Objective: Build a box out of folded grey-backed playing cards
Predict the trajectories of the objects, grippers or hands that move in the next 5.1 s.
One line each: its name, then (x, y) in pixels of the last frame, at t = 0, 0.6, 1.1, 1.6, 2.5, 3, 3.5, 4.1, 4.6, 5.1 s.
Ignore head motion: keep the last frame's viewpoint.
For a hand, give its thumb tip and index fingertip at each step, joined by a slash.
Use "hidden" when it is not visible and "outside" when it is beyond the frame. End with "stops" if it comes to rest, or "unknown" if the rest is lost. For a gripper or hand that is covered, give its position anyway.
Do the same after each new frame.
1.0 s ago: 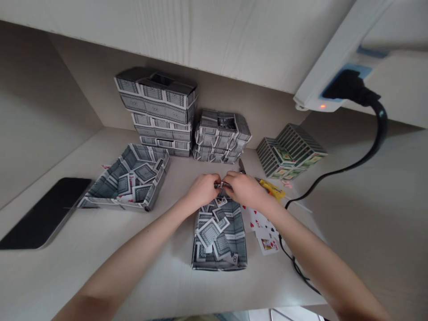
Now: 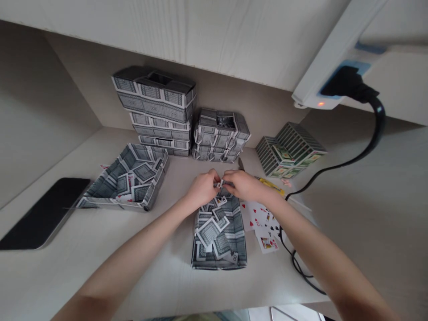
right hand: (225, 187)/(224, 187) (226, 186)/(224, 187) (224, 186)/(223, 185) (232, 189)/(221, 184) (230, 188)/(227, 185) (237, 186)/(234, 188) (236, 185)/(234, 187) (235, 185)/(234, 186) (231, 186)/(227, 184) unknown

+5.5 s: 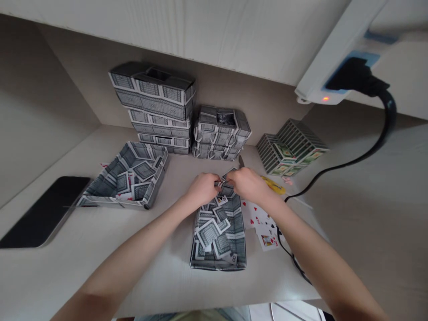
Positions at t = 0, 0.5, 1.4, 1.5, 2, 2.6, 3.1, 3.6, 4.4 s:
right hand: (235, 182)/(231, 184) (232, 184)/(231, 184) (229, 184)/(227, 186) (229, 184)/(228, 187) (230, 187)/(227, 188) (239, 187)/(234, 189) (231, 192)/(228, 186) (232, 188)/(229, 185) (234, 185)/(225, 186)

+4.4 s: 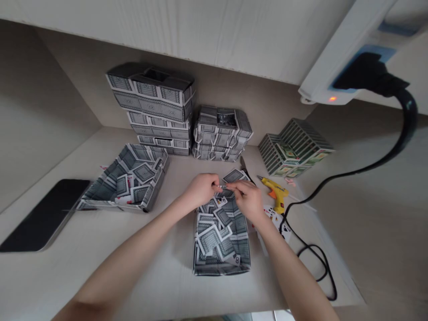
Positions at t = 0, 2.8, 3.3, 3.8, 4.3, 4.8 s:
open box of grey-backed playing cards: (221, 233) (233, 233) (236, 235) (223, 227) (219, 224) (220, 226)
left hand: (219, 188)/(219, 191) (220, 175)/(232, 176) (222, 176)/(236, 173) (220, 176)/(225, 172) (206, 187)/(202, 179) (197, 183)/(193, 184)

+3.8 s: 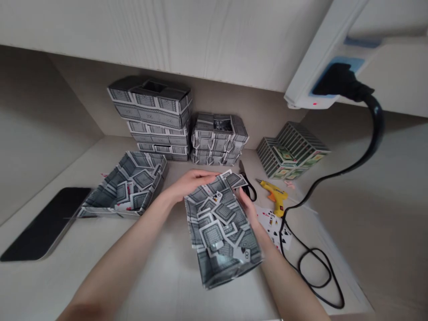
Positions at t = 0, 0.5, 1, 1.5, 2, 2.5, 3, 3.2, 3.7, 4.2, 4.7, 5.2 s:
open box of grey-backed playing cards: (221, 232) (217, 229) (218, 230) (216, 230) (216, 227) (215, 226) (213, 227) (214, 229) (223, 226) stops
left hand: (217, 180)/(222, 177) (204, 191)/(200, 184) (195, 188)/(192, 189) (193, 190)/(188, 195) (199, 192)/(194, 192) (195, 188)/(196, 188) (208, 184)/(213, 188) (211, 191)/(215, 190) (212, 189)/(217, 183) (215, 178)/(219, 182) (215, 179)/(221, 184) (216, 185)/(221, 188)
right hand: (235, 190)/(227, 183) (228, 198)/(238, 177) (204, 190)/(198, 185) (204, 186)/(202, 187) (200, 186)/(200, 187) (218, 187)/(215, 182) (227, 190)/(220, 189) (224, 189)/(219, 183) (226, 197)/(218, 194) (227, 194)/(219, 192) (225, 194)/(218, 192) (220, 211)/(216, 200)

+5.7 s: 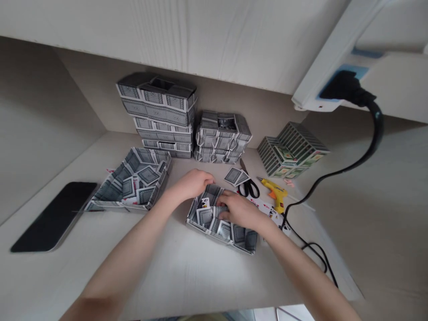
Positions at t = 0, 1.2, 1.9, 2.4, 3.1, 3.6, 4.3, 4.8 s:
open box of grey-backed playing cards: (222, 220) (224, 219) (225, 217) (225, 221) (230, 232) (230, 232) (229, 225) (229, 225)
folded grey-backed card square: hidden (226, 181) (222, 183) (218, 204) (220, 212) (220, 212) (219, 212) (230, 189)
left hand: (210, 181)/(215, 185) (205, 183)/(209, 184) (207, 182)/(207, 184) (203, 192)/(201, 189) (196, 205)/(200, 204) (200, 203)/(202, 195) (208, 195)/(209, 187) (207, 190)/(214, 189)
right hand: (221, 217)/(218, 208) (227, 183)/(230, 185) (223, 184)/(224, 183) (221, 199)/(219, 193) (208, 193)/(201, 198) (215, 186)/(210, 176) (217, 222)/(214, 209) (230, 188)/(228, 181)

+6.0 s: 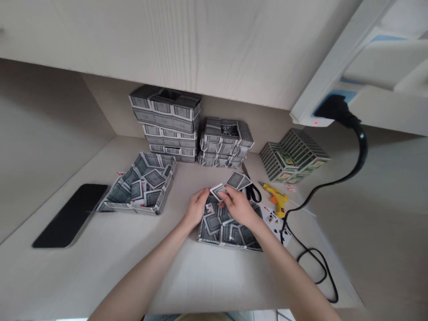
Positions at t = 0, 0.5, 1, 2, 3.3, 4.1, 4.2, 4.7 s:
left hand: (209, 189)/(216, 193) (210, 190)/(217, 197) (210, 191)/(217, 195) (212, 208)/(218, 196) (214, 208)/(220, 197) (217, 206)/(221, 202) stops
right hand: (220, 194)/(221, 200) (227, 192)/(225, 190) (224, 192)/(219, 190) (220, 194)/(212, 192) (221, 194)/(213, 190) (219, 194)/(219, 193) stops

